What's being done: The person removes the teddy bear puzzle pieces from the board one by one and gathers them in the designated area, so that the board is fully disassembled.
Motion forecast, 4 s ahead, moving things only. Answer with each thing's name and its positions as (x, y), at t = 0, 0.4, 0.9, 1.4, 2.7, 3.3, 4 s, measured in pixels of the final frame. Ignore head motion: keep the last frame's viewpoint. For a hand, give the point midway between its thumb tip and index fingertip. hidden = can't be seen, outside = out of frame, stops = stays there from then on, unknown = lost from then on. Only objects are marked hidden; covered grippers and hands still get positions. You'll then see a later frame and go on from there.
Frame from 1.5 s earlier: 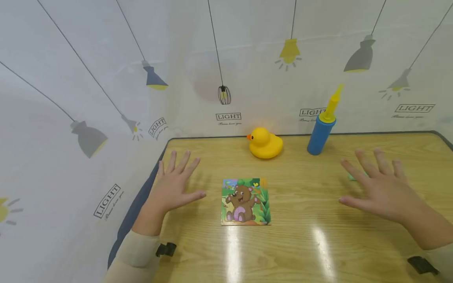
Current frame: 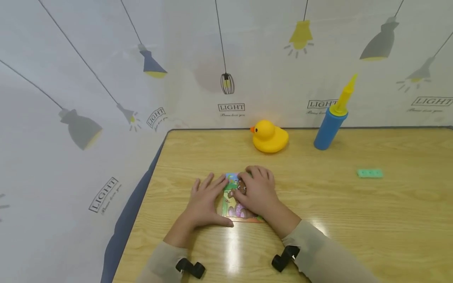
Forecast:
blue and green corner puzzle piece: (233, 180) (233, 180) (234, 180) (234, 180) (233, 180) (235, 180) (266, 178)
right hand: (235, 182) (234, 183) (234, 183) (234, 183) (234, 180) (240, 177) (267, 174)

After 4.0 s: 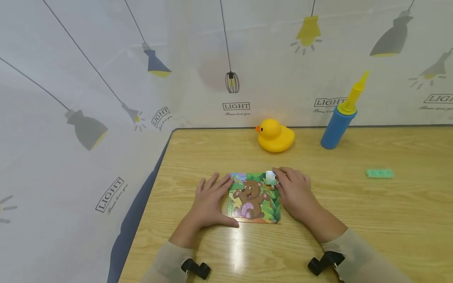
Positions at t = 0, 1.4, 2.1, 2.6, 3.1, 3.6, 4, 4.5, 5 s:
blue and green corner puzzle piece: (271, 178) (286, 179) (287, 176) stops
right hand: (272, 174) (288, 174) (284, 168) (258, 175) (252, 178) (253, 182) stops

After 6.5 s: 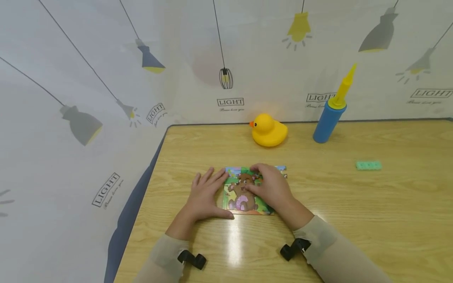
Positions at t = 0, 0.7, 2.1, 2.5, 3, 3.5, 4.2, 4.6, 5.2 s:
puzzle piece with brown bear head: (248, 175) (247, 174) (269, 178) (292, 175) (311, 173) (312, 173) (311, 173) hidden hidden
right hand: (247, 176) (248, 174) (270, 176) (293, 173) (311, 171) (313, 170) (304, 172) (286, 175) (284, 175)

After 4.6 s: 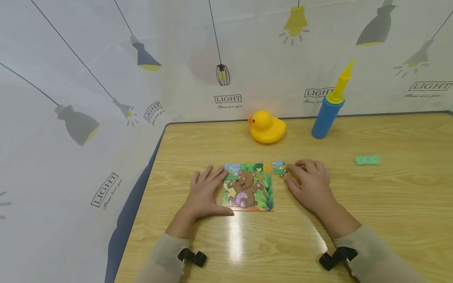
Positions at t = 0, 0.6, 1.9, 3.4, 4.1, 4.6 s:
right hand: (285, 171) (283, 172) (235, 179) (260, 171) stops

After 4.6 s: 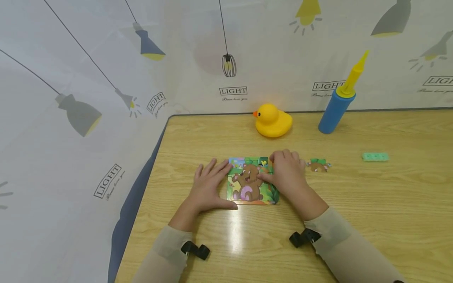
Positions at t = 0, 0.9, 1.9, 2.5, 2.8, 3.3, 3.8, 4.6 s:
green and orange corner puzzle piece: (266, 164) (266, 164) (287, 167) (328, 168) (348, 167) (347, 168) (350, 166) (352, 167)
right hand: (263, 167) (264, 163) (291, 163) (328, 165) (348, 163) (349, 163) (351, 161) (344, 162)

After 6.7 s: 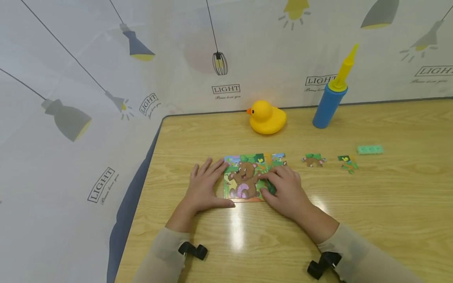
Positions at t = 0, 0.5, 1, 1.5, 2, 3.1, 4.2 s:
right hand: (259, 182) (258, 182) (257, 184) (257, 184) (256, 184) (230, 176) (229, 176)

